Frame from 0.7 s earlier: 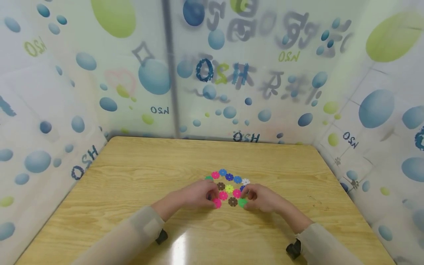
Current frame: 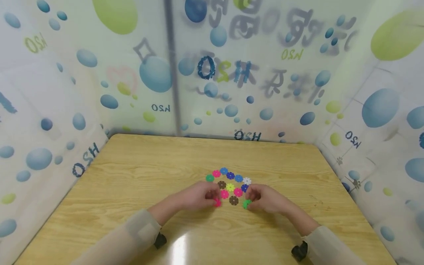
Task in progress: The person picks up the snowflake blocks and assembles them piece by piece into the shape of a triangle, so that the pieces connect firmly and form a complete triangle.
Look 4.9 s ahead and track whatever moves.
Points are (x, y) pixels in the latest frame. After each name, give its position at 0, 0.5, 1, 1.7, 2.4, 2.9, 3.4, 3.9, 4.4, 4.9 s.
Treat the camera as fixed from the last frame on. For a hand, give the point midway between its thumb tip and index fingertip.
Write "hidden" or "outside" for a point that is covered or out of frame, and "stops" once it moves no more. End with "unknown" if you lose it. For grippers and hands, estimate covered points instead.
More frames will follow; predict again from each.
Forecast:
pink snowflake block: (218, 202) (221, 185) (223, 182) (224, 182) (223, 183) (224, 184) (218, 182) stops
light green snowflake block: (246, 204) (240, 187) (232, 182) (232, 181) (231, 183) (233, 183) (228, 182) stops
brown snowflake block: (234, 200) (234, 200) (234, 200) (234, 200) (234, 200) (234, 200) (233, 199) (234, 204) (237, 205) (234, 184)
left hand: (215, 202) (217, 184) (219, 179) (222, 181) (224, 185) (226, 186) (221, 184) stops
right hand: (243, 204) (236, 188) (231, 183) (230, 183) (230, 185) (231, 185) (235, 203) (234, 207) (234, 204) (233, 183)

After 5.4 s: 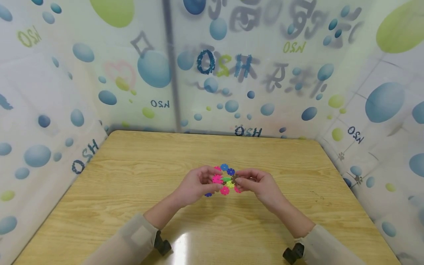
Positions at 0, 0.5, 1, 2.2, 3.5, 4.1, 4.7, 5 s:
right hand: (233, 177) (232, 176) (231, 178) (231, 180) (241, 179) (244, 187) stops

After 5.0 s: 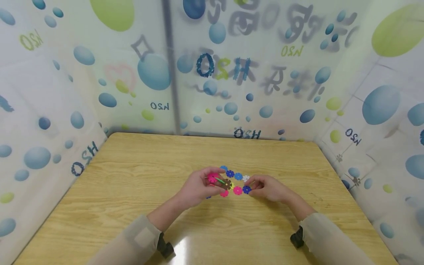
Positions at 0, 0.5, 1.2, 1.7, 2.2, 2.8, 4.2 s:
dark blue snowflake block: (246, 190) (248, 191) (242, 183) (237, 182) (234, 182) stops
right hand: (243, 190) (244, 190) (241, 184) (235, 184) (234, 185) (233, 185) (243, 179)

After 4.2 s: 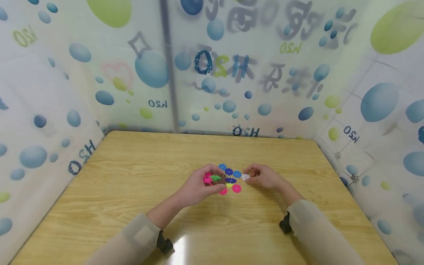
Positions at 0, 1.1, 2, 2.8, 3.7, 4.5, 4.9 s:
pink snowflake block: (208, 178) (209, 179) (211, 184) (211, 162) (216, 165) (217, 170) (219, 170)
light green snowflake block: (215, 177) (217, 178) (218, 182) (216, 169) (217, 172) (219, 176) (220, 177)
dark blue snowflake block: (231, 180) (232, 180) (232, 184) (225, 182) (219, 189) (219, 194) (220, 195)
white snowflake block: (246, 177) (242, 181) (239, 186) (229, 188) (220, 196) (220, 202) (220, 204)
left hand: (222, 181) (223, 181) (226, 184) (214, 164) (214, 168) (216, 172) (219, 174)
right hand: (241, 178) (240, 178) (237, 182) (228, 187) (238, 181) (234, 173) (236, 174)

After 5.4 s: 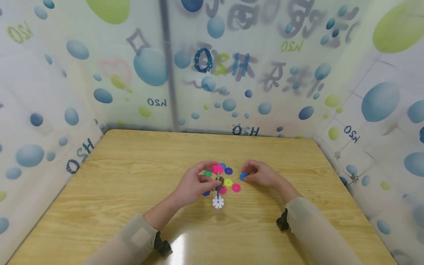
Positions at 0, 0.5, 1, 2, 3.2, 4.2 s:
pink snowflake block: (218, 169) (221, 173) (224, 175) (225, 177) (222, 174) (221, 176)
brown snowflake block: (219, 183) (222, 189) (224, 192) (225, 194) (222, 191) (222, 191)
dark blue snowflake block: (218, 194) (221, 199) (222, 201) (225, 202) (221, 200) (221, 200)
white snowflake block: (218, 202) (221, 207) (221, 209) (225, 211) (221, 208) (221, 208)
light blue snowflake block: (243, 176) (238, 176) (234, 175) (232, 177) stops
left hand: (216, 172) (221, 177) (222, 178) (223, 180) (220, 178) (219, 178)
right hand: (239, 175) (237, 175) (233, 176) (230, 178) (232, 188) (236, 189)

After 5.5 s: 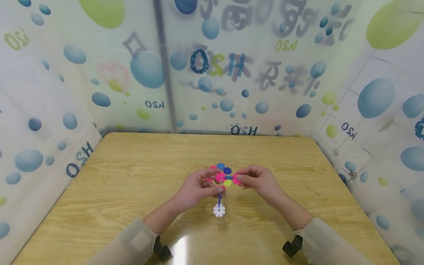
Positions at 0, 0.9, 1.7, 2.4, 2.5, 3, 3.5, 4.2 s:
pink snowflake block: (221, 177) (221, 180) (220, 178) (219, 176) (219, 175) (215, 176) (210, 175) (210, 176)
brown snowflake block: (221, 193) (221, 196) (221, 195) (219, 193) (218, 193) (215, 193) (210, 192) (210, 192)
dark blue snowflake block: (219, 202) (221, 205) (220, 203) (218, 202) (218, 202) (215, 203) (210, 201) (209, 202)
white snowflake block: (219, 211) (221, 214) (219, 212) (218, 210) (218, 210) (215, 211) (210, 209) (209, 209)
light blue snowflake block: (229, 177) (229, 181) (228, 178) (227, 176) (227, 176) (223, 176) (219, 175) (218, 177)
pink snowflake block: (237, 180) (237, 183) (235, 181) (235, 179) (234, 179) (230, 178) (225, 175) (225, 177)
left hand: (219, 181) (220, 184) (218, 182) (218, 177) (218, 175) (219, 175) (215, 173) (215, 174)
right hand: (233, 175) (232, 178) (230, 175) (230, 173) (229, 173) (228, 172) (228, 175) (224, 181)

